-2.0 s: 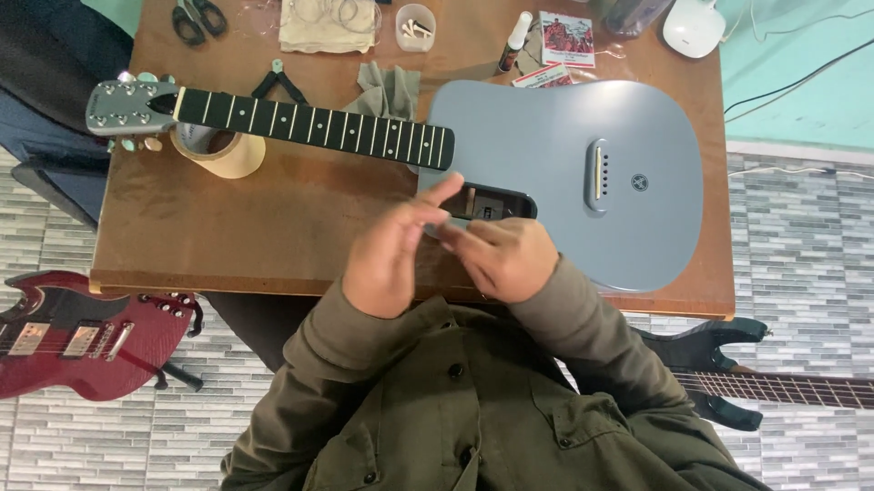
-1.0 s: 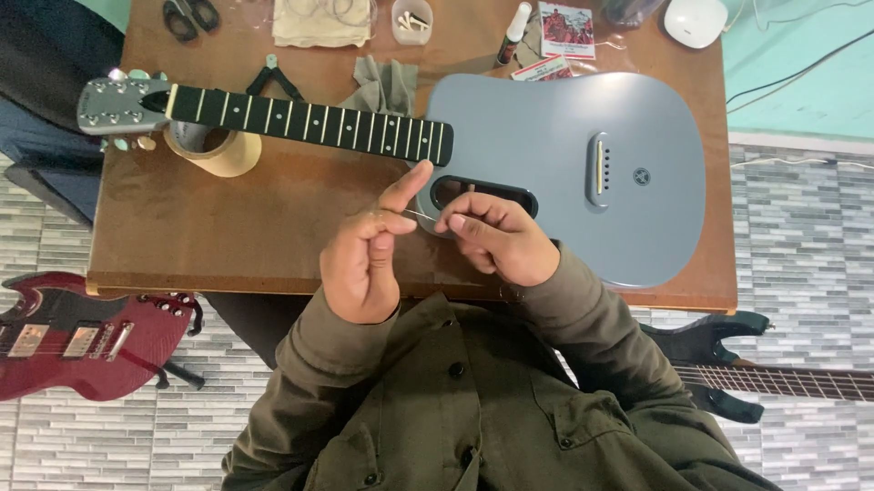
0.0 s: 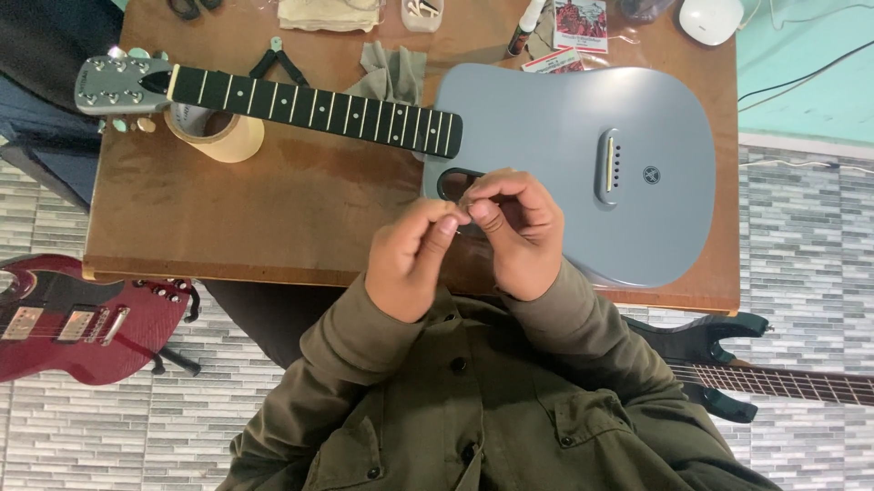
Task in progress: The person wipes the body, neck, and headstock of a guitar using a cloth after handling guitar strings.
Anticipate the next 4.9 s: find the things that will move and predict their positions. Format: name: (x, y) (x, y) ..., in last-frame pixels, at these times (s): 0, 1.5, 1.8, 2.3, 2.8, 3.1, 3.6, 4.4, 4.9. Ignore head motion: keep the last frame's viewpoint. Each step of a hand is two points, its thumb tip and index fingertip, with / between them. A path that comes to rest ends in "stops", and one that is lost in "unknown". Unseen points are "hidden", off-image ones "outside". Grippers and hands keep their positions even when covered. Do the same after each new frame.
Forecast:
thin metal guitar string: (464, 218) (485, 200) (427, 213) (447, 231) (481, 224) (435, 221) (414, 166) (467, 154) (489, 203)
left hand: (449, 214)/(470, 215) (428, 206)/(429, 225) (386, 217)/(376, 239) (390, 189)/(374, 203) (406, 185)/(391, 213) (383, 169)/(372, 195) (323, 137)/(320, 165) (298, 126)/(298, 173) (478, 217)/(478, 225)
right hand: (475, 198)/(473, 197) (579, 180)/(563, 169) (533, 212)/(525, 203) (469, 282)/(464, 294) (530, 263)/(512, 268) (490, 271)/(491, 284) (596, 242)/(592, 248) (688, 196)/(687, 203) (500, 259)/(486, 235)

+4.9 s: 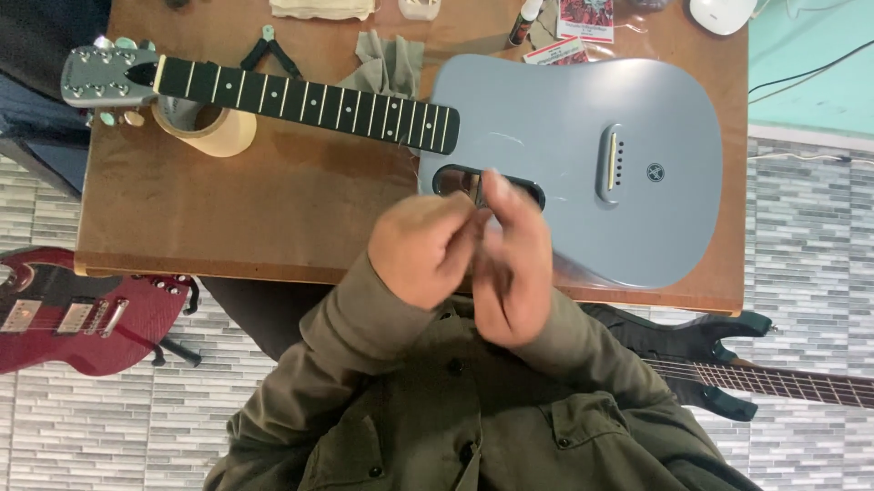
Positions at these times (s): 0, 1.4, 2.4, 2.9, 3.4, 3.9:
thin metal guitar string: (485, 205) (446, 216) (462, 207) (469, 211) (459, 224) (486, 227)
left hand: (473, 218)/(474, 226) (432, 198)/(443, 207) (437, 201)/(455, 213) (466, 214)/(472, 207) (470, 223)/(474, 221) (476, 230)/(480, 222)
right hand: (495, 263)/(480, 240) (473, 226)/(450, 214) (480, 207)/(474, 212) (485, 211)/(476, 209) (477, 223)/(471, 219) (490, 226)/(491, 228)

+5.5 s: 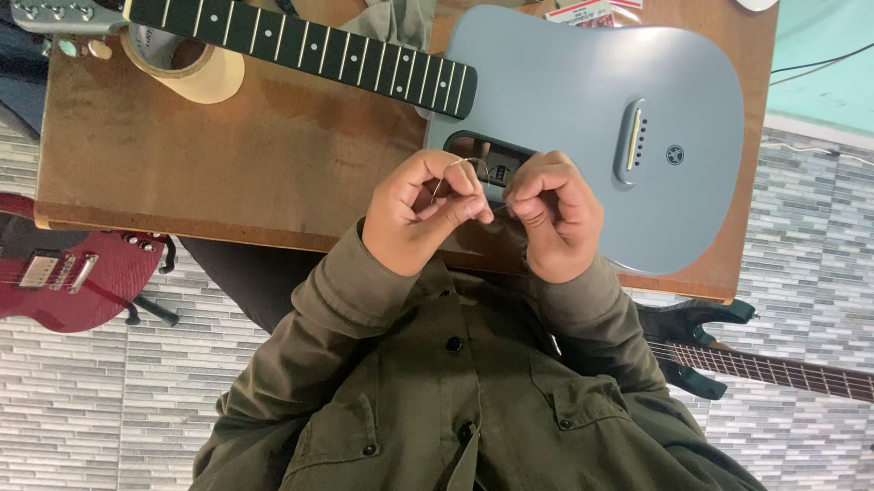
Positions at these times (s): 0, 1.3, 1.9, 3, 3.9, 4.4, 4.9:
thin metal guitar string: (471, 175) hidden outside hidden outside stops
blue-grey acoustic guitar: (561, 121) (561, 121) (561, 121) (561, 121) (542, 167) (548, 190) (536, 190)
roll of masking tape: (183, 64) (183, 64) (183, 64) (183, 64) (203, 102) (205, 129) (184, 119)
right hand: (521, 193)/(518, 196) outside outside (436, 125)/(433, 50) (389, 145)/(392, 81) (470, 46)/outside outside

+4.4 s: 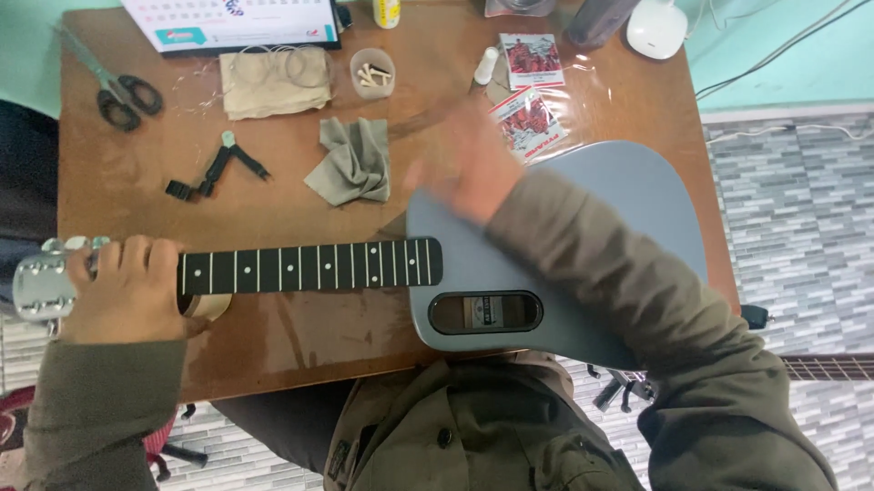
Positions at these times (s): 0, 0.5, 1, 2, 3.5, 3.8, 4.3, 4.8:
small spray bottle with white nozzle: (483, 72) (479, 62) (490, 383) (746, 347) (727, 371) (624, 322) (419, 282) (24, 307)
clear plastic bottle cap: (489, 59) (491, 46) (466, 382) (369, 326) (390, 332) (390, 332) (326, 324) (352, 348)
roll of masking tape: (198, 300) (173, 297) stops
left hand: (211, 318)/(171, 264) (218, 323)/(170, 256) (504, 396)/(426, 387) (343, 297)/(363, 329) (364, 300)/(377, 335) (363, 299)/(378, 333) (299, 310)/(336, 313) (296, 329)/(318, 289)
right hand: (416, 174)/(438, 120) (480, 64)/(493, 62) (484, 406)/(463, 367) (765, 351)/(767, 280) (703, 369)/(734, 323) (605, 335)/(614, 280) (433, 287)/(388, 247) (72, 301)/outside

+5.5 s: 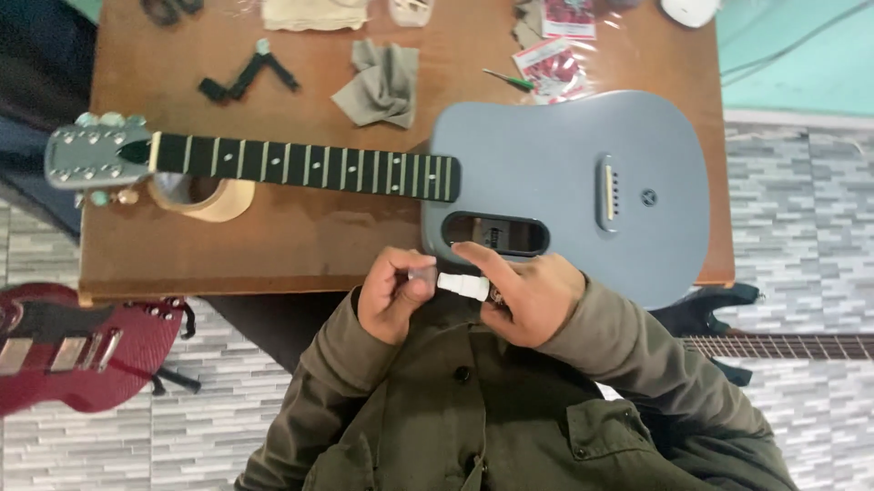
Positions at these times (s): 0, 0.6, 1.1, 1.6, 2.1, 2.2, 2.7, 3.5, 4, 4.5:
small spray bottle with white nozzle: (478, 289) (490, 179) (476, 7) (478, 3) stops
clear plastic bottle cap: (422, 278) (454, 160) outside outside outside stops
grey cleaning cloth: (378, 85) (378, 85) (378, 85) (378, 85) (377, 84) (389, 52) (642, 252) (653, 211) (669, 207) (657, 223)
left hand: (429, 287)/(432, 263) (428, 264)/(416, 209) (374, 243)/(376, 247) (373, 240)/(375, 242) (372, 244)/(376, 249) (370, 245)/(373, 258) (380, 230)/(390, 243) (421, 165)/(431, 157) (386, 163)/(383, 164) (391, 170)/(391, 170)
right hand: (491, 299)/(450, 250) (468, 207)/(466, 177) (480, 12)/(479, 3) outside/(406, 6) (389, 65)/(403, 49) (397, 57)/(406, 29) (664, 231)/(673, 201) (599, 240)/(651, 191) (627, 234)/(672, 181) (603, 268)/(638, 200)

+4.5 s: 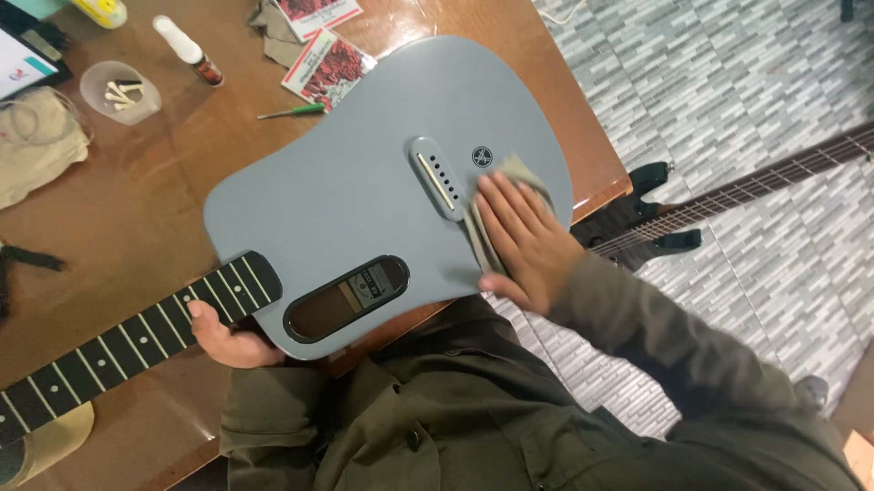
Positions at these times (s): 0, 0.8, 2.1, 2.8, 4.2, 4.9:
grey cleaning cloth: (505, 211) (522, 221) (517, 166) (489, 134) (413, 136) (384, 101)
left hand: (211, 303)/(217, 296) (222, 304)/(229, 307) (225, 298)/(226, 303) (211, 311)/(226, 310) (197, 302)/(236, 269) (202, 304)/(217, 270)
right hand: (476, 289)/(474, 197) (499, 295)/(497, 206) (494, 231)/(489, 150) (496, 171)/(480, 98) (433, 146)/(390, 130) (402, 122)/(367, 71)

